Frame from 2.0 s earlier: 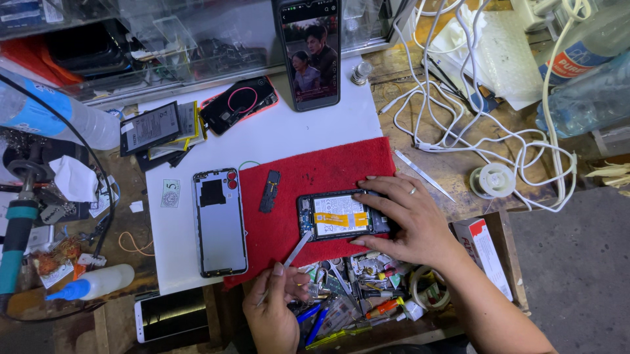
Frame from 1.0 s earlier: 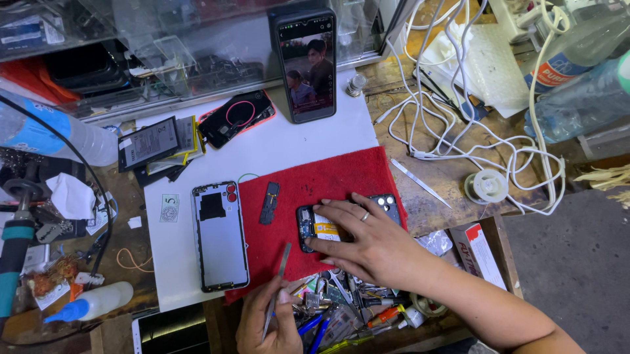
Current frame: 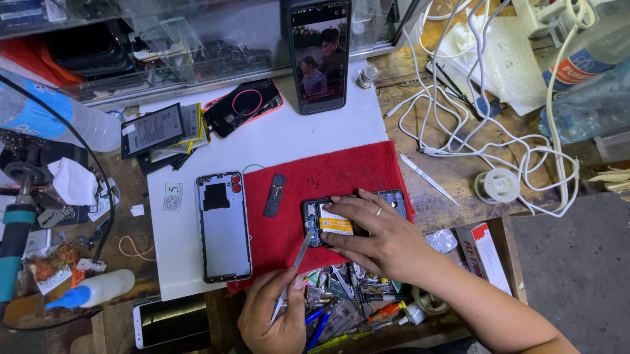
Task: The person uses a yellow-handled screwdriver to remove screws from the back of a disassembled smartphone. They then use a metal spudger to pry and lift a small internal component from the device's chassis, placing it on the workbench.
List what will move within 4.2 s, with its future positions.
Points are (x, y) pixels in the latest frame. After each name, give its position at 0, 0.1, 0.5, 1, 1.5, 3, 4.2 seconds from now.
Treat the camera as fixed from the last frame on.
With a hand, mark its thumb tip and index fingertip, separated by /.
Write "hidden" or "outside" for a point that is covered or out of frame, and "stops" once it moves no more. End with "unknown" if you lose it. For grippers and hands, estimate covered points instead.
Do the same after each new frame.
metal tweezers: (294, 270) (297, 269) (301, 269) (300, 267) (289, 269) (281, 266) (291, 270)
left hand: (298, 277)/(290, 269) (302, 279)/(294, 268) (306, 278)/(300, 269) (305, 274)/(300, 266) (288, 270)/(287, 262) (281, 268)/(282, 259) (294, 272)/(291, 265)

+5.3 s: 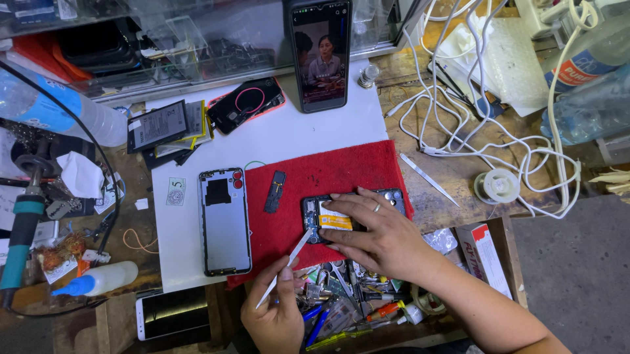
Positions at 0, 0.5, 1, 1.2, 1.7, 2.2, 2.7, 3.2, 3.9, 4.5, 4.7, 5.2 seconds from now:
metal tweezers: (285, 266) (285, 265) (290, 265) (297, 264) (299, 267) (303, 259) (272, 265) (273, 262) (276, 260) (292, 267) (294, 265) (296, 263)
left hand: (287, 271)/(287, 259) (284, 267)/(284, 257) (293, 269)/(290, 259) (299, 272)/(295, 258) (303, 273)/(298, 260) (305, 273)/(304, 261) (274, 270)/(273, 259) (275, 269)/(274, 256) (277, 269)/(277, 255) (295, 273)/(292, 264) (297, 267)/(294, 258) (300, 265)/(297, 256)
right hand: (340, 253)/(325, 235) (339, 252)/(325, 234) (339, 252)/(325, 233) (338, 252)/(324, 233) (339, 252)/(323, 233) (339, 251)/(323, 233) (334, 251)/(321, 226) (322, 247)/(307, 227) (323, 248)/(309, 224) (324, 244)/(313, 215) stops

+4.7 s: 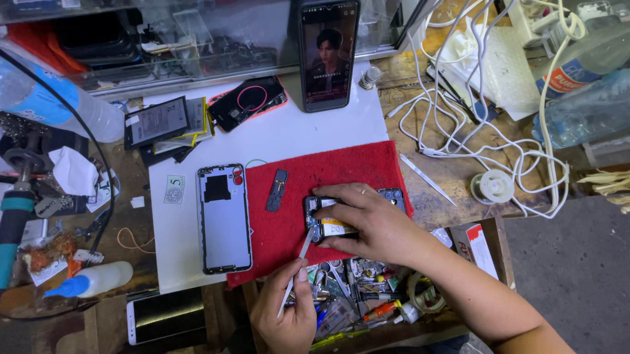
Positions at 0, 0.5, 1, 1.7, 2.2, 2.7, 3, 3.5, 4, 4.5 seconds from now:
metal tweezers: (297, 267) (299, 266) (308, 264) (287, 276) (294, 278) (299, 277) (304, 278) (289, 284) (300, 275) (277, 289)
left hand: (301, 269)/(298, 260) (304, 267)/(301, 258) (313, 271)/(309, 258) (291, 280)/(288, 270) (299, 279)/(296, 270) (303, 281)/(299, 271) (310, 278)/(305, 269) (299, 279)/(293, 270) (296, 278)/(297, 259) (285, 276)/(284, 264)

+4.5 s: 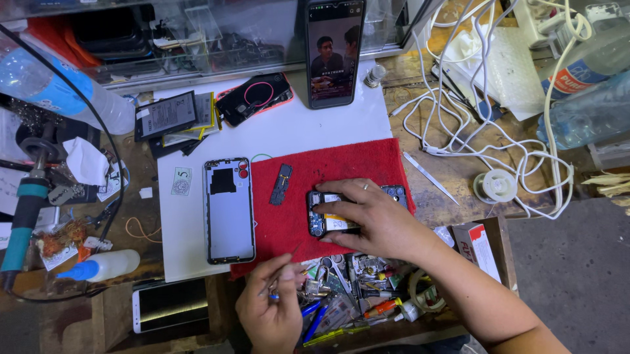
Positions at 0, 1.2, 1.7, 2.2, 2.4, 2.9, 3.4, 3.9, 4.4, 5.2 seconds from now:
metal tweezers: (279, 282) (315, 282) (316, 279) (314, 278) (314, 276) (311, 277) (309, 275) (307, 274) (308, 276) (309, 268)
left hand: (287, 269)/(286, 258) (320, 278)/(313, 266) (325, 276)/(316, 263) (321, 273)/(317, 260) (320, 272)/(317, 258) (317, 273)/(315, 258) (318, 270)/(314, 254) (317, 266)/(312, 249) (318, 267)/(313, 252) (318, 280)/(310, 256)
right hand: (332, 242)/(318, 211) (332, 242)/(317, 212) (329, 242)/(314, 211) (329, 241)/(304, 218) (328, 242)/(303, 219) (327, 243)/(307, 227) (324, 242)/(306, 227) (324, 242)/(308, 225) (333, 250)/(297, 209) (416, 340)/(398, 298)

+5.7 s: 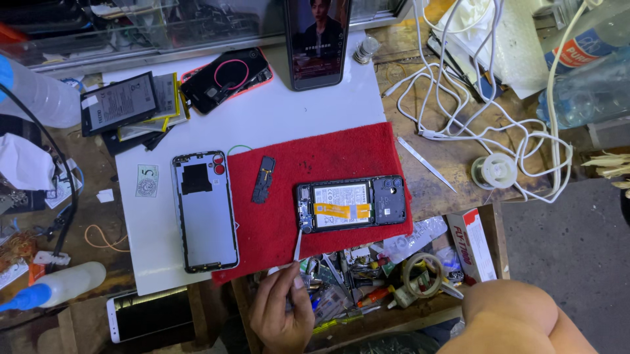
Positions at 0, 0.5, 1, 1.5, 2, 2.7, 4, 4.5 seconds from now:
metal tweezers: (294, 265) (296, 262) (281, 278) (250, 228) (274, 204) (270, 180) (292, 180) (293, 177)
left hand: (296, 275)/(293, 262) (300, 274)/(292, 258) (292, 298)/(285, 276) (249, 230)/(251, 223) (275, 201)/(272, 199) (282, 194)/(275, 187) (301, 195)/(295, 185) (302, 194)/(296, 184)
right hand: (404, 350)/(378, 292) (306, 249)/(302, 187) (311, 246)/(301, 190) (311, 250)/(310, 184) (311, 250)/(308, 188) (312, 251)/(312, 194) stops

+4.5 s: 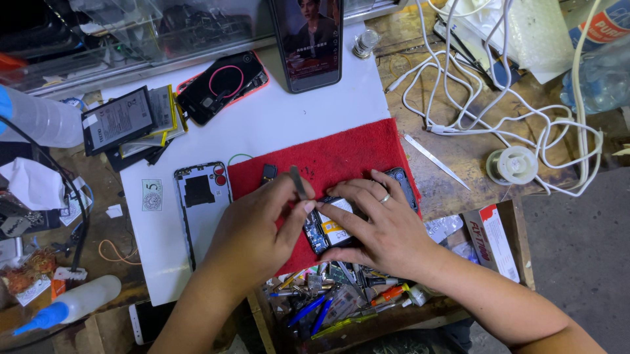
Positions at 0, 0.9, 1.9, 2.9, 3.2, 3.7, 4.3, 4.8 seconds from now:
metal tweezers: (300, 188) (312, 183) (296, 200) (218, 310) (217, 306) (228, 307) (234, 296) (245, 254)
opened smartphone chassis with battery: (358, 210) (357, 210) (358, 212) (356, 220) (364, 193) (359, 171) (372, 170) (411, 131)
left hand: (310, 205)/(303, 195) (316, 202)/(310, 195) (301, 223)/(293, 214) (253, 298)/(246, 296) (253, 298)/(245, 296) (263, 299)/(256, 299) (270, 284)/(262, 288) (278, 256)/(264, 252)
right hand: (324, 261)/(322, 204) (324, 260)/(322, 203) (324, 263)/(324, 209) (330, 269)/(320, 205) (334, 234)/(336, 169) (330, 212)/(333, 147) (354, 206)/(361, 121) (427, 164)/(411, 100)

